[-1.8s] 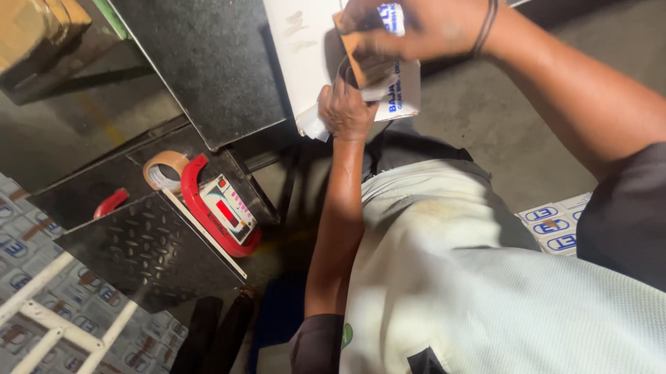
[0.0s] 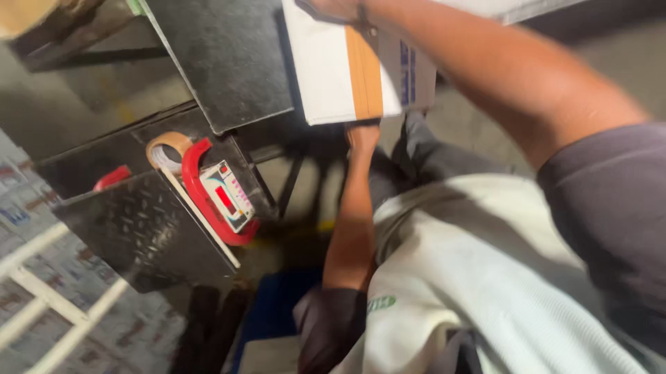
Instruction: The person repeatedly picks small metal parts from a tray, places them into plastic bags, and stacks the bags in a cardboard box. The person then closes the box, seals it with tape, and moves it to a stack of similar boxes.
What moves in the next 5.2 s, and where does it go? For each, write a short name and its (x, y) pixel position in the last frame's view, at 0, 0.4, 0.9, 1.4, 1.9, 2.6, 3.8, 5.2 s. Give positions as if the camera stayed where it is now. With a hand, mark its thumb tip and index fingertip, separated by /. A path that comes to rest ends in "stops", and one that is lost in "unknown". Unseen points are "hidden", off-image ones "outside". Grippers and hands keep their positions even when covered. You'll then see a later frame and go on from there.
white cardboard box with blue print: (359, 57) (370, 61) (370, 61) (370, 61) (370, 61) (372, 19) (123, 248) outside
brown packing tape roll: hidden hidden (377, 122) (385, 123) (299, 130) (214, 97) stops
folded white cloth: hidden (360, 131) (309, 178) (306, 199) (303, 186) (369, 100) (163, 249) (641, 166)
left hand: (378, 98)/(365, 97) (384, 112)/(382, 109) (321, 162)/(321, 161) (314, 193)/(311, 189) (311, 173)/(313, 170) (383, 105)/(390, 104) (164, 253)/(160, 256) (628, 196)/(620, 180)

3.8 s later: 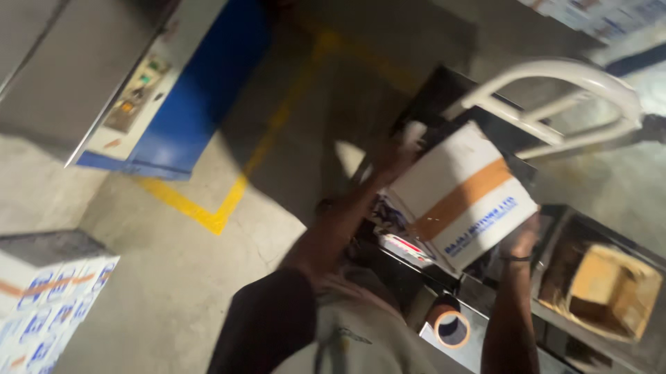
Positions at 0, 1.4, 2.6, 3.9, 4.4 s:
white cardboard box with blue print: (458, 199) outside outside hidden hidden
folded white cloth: (412, 137) outside hidden (140, 282) (213, 264)
left hand: (410, 140)/(409, 120) outside outside (146, 292)/(154, 293) (228, 277)/(225, 277)
right hand: (538, 204)/(522, 200) outside outside outside outside

